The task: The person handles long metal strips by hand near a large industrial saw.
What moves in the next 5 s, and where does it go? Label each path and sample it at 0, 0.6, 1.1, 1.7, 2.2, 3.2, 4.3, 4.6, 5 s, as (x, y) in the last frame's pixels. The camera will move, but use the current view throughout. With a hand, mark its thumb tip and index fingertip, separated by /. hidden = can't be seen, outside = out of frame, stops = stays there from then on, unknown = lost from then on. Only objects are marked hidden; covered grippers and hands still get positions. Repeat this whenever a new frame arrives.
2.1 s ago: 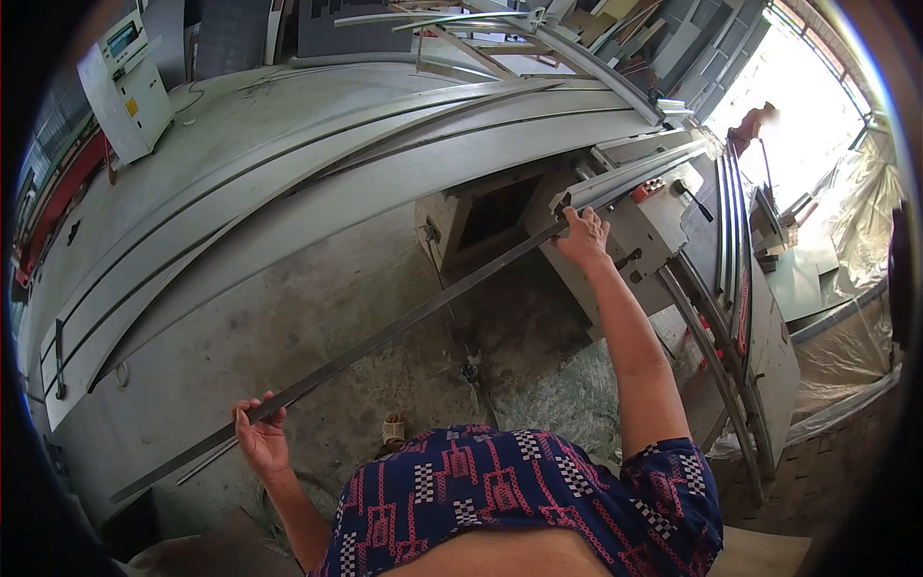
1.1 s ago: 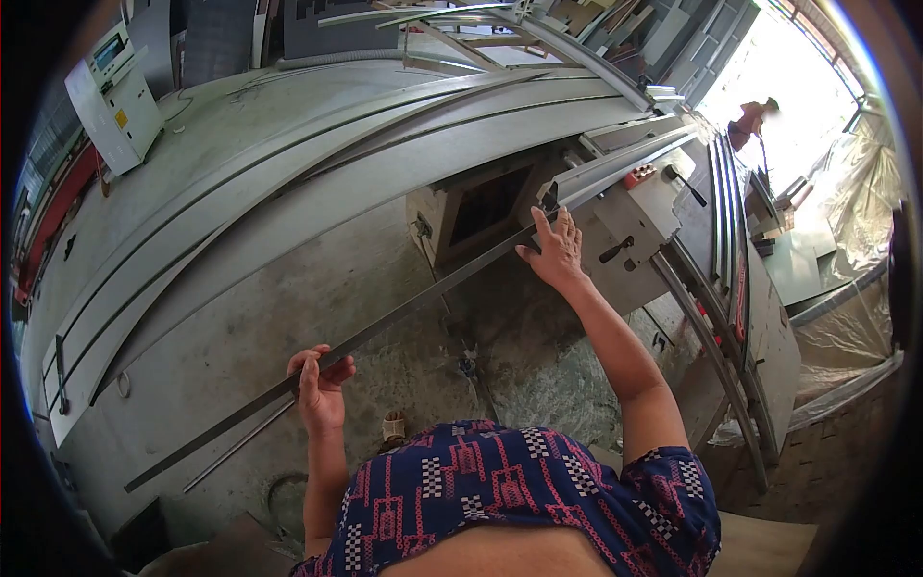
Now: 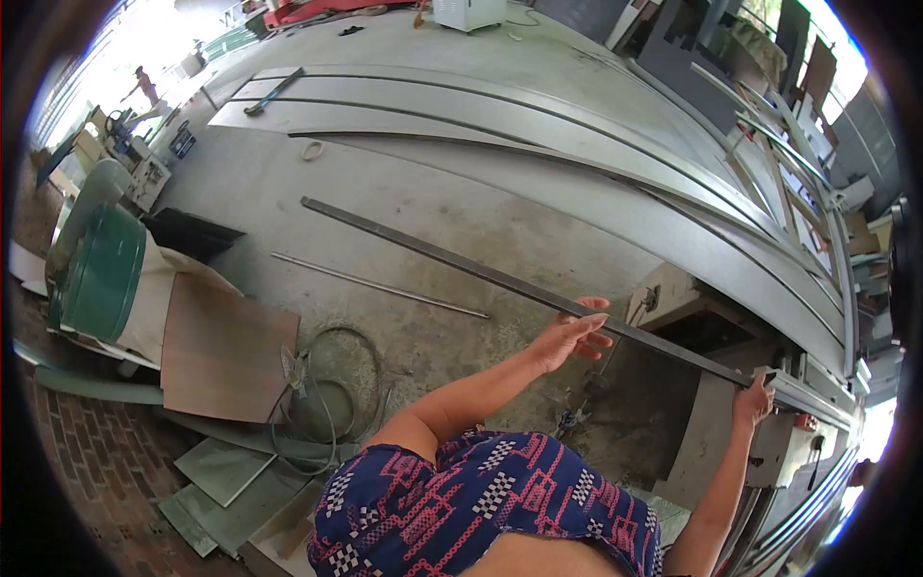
long dark grey strip: (591, 316) (577, 309) (660, 347) (706, 361) (717, 374) (760, 382) (723, 373) (738, 372) (745, 372)
left hand: (598, 317)/(601, 305) (385, 242)/(396, 233) (382, 239)/(393, 232) (456, 259)/(467, 252) (511, 298)/(517, 288) (653, 350)/(653, 339) (570, 330)/(570, 316) (580, 321)/(579, 308) (635, 341)/(634, 330)
right hand: (742, 374)/(764, 371) (744, 375)/(766, 373) (741, 380)/(770, 375) (745, 389)/(778, 379) (746, 392)/(781, 380) (702, 375)/(732, 346) (711, 382)/(727, 371) (729, 387)/(767, 375) (754, 385)/(763, 398)

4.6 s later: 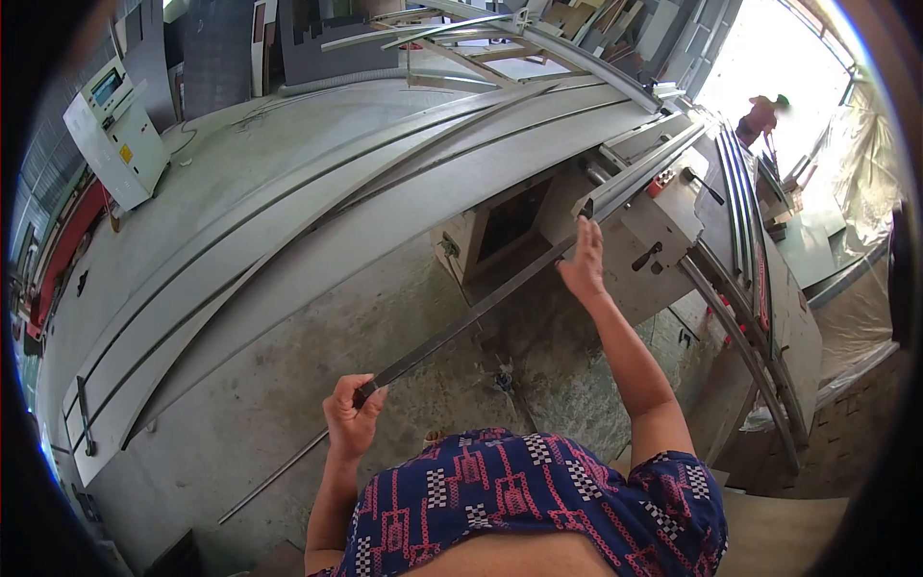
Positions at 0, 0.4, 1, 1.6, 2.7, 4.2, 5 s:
long dark grey strip: (548, 258) (555, 250) (579, 230) (605, 209) (626, 191) (633, 183) (637, 184)
left hand: (384, 391)/(372, 382) (436, 352)/(427, 345) (494, 309)/(485, 297) (537, 279)/(527, 267) (571, 249)/(561, 240) (589, 230)/(580, 220) (593, 227)/(582, 214)
right hand: (561, 260)/(581, 217) (578, 237)/(599, 229) (592, 210)/(602, 209) (617, 199)/(624, 198) (623, 195)/(632, 187) (637, 179)/(645, 175) (639, 180)/(646, 173)

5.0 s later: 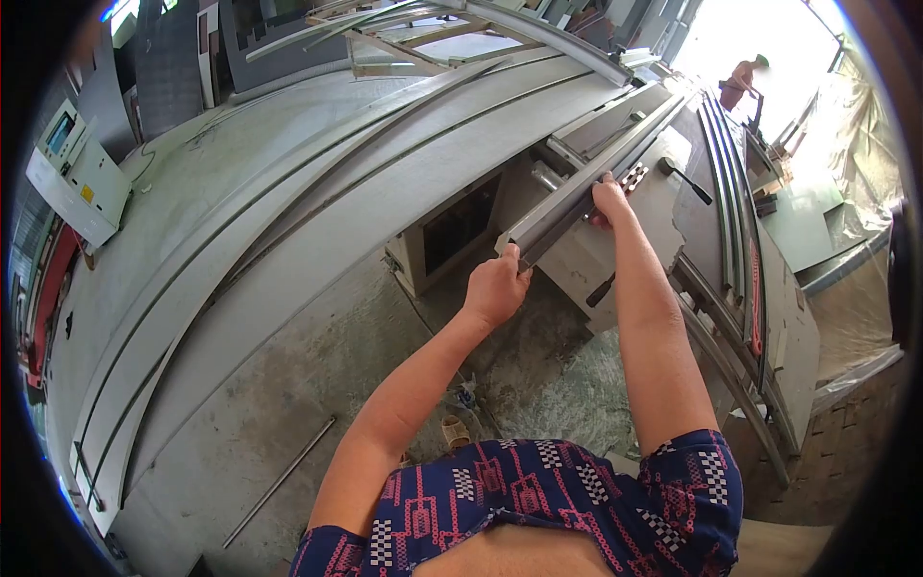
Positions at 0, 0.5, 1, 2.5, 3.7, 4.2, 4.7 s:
long dark grey strip: (591, 196) (593, 190) (594, 189) (580, 217) (551, 246) (545, 256) (526, 275)
left hand: (528, 272)/(513, 256) (534, 269)/(514, 269) (538, 269)/(516, 268) (479, 323)/(452, 335) (451, 373)/(436, 341) (422, 392)/(414, 370) (334, 472)/(329, 454)
right hand: (596, 184)/(607, 172) (596, 184)/(609, 173) (595, 184)/(610, 170) (567, 220)/(585, 197) (558, 222)/(575, 214) (572, 229)/(593, 223) (561, 236)/(586, 220)

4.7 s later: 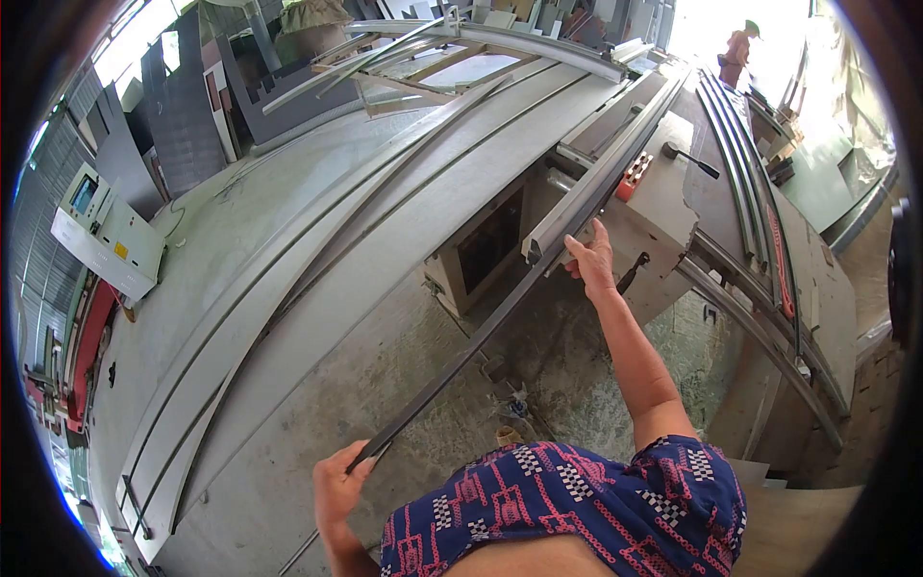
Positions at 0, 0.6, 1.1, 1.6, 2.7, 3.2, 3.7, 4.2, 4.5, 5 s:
long dark grey strip: (534, 276) (469, 338) (415, 404) (465, 359) (447, 364) (412, 376) (436, 365) (431, 382) stops
left hand: (370, 463)/(366, 447) (309, 511)/(302, 495) (414, 475)/(421, 456) (372, 456)/(380, 430) (261, 530)/(268, 521) (275, 520)/(274, 492) (256, 524)/(257, 512) (235, 547)/(237, 539) (236, 549)/(237, 541) (242, 552)/(243, 545)
right hand: (568, 238)/(593, 220) (536, 260)/(565, 242) (461, 349)/(469, 333) (448, 407)/(454, 411) (542, 256)/(575, 230) (518, 267)/(556, 238) (545, 242)/(579, 224) (516, 271)/(570, 233) (509, 279)/(568, 243) (513, 280)/(567, 243)

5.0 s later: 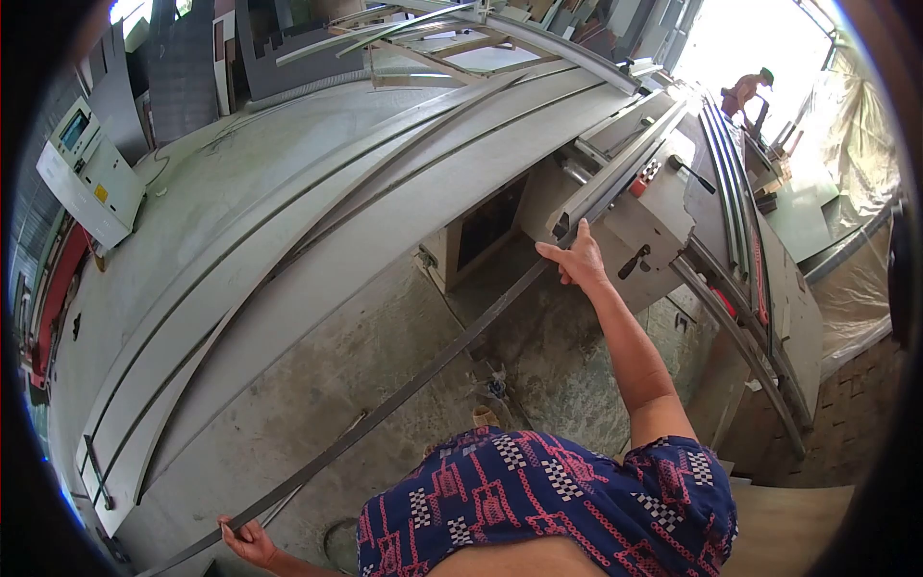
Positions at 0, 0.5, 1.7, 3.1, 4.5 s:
long dark grey strip: (459, 343) (469, 342) (480, 321) (352, 420) (462, 336)
left hand: (221, 526)/(222, 517) (247, 529)/(248, 522) (314, 454)/(312, 448) (246, 537)/(237, 483) (229, 511)/(240, 507)
right hand: (540, 248)/(587, 224) (556, 237)/(597, 212) (538, 260)/(569, 219) (419, 379)/(419, 364) (478, 336)/(482, 316)

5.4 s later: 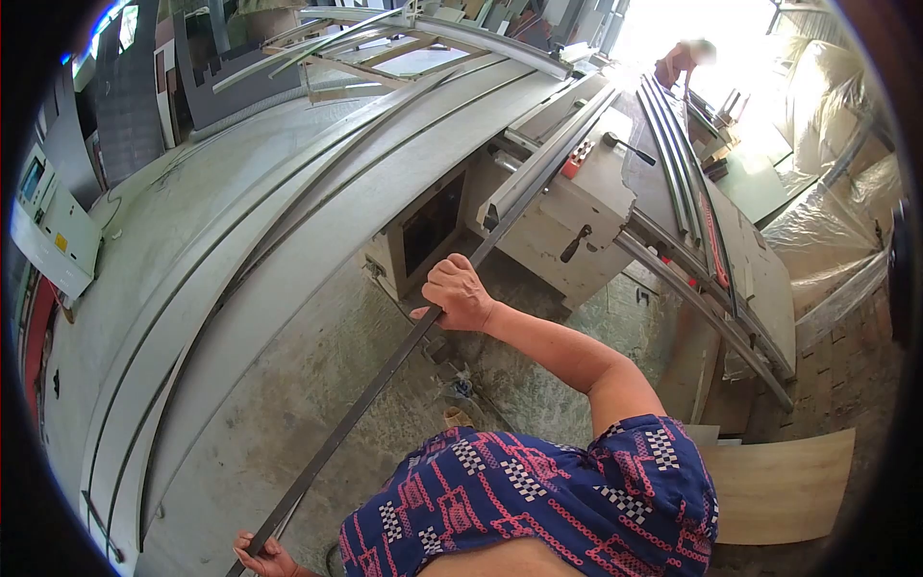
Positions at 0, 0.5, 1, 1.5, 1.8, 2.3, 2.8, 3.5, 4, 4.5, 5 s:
long dark grey strip: (423, 326) (424, 326) (422, 325) (352, 416) (318, 464) (321, 455) (306, 465) (352, 398) (364, 390) (336, 441) (330, 455)
left hand: (238, 548)/(239, 539) (249, 545)/(231, 535) (253, 544)/(230, 538) (246, 552)/(254, 548) (257, 550)/(256, 537) (266, 527)/(267, 513) (280, 493)/(284, 482) (321, 428)/(318, 403) (284, 512)/(256, 490) (246, 563)/(230, 539) (235, 554)/(243, 548)
right hand: (420, 315)/(436, 300) (416, 317)/(441, 301) (415, 319)/(434, 303) (417, 308)/(430, 292) (419, 303)/(440, 277) (443, 271)/(460, 257) (453, 313)/(418, 258) (359, 398)/(343, 380) (373, 400)/(366, 380) (363, 404)/(338, 380) (350, 416)/(349, 393)

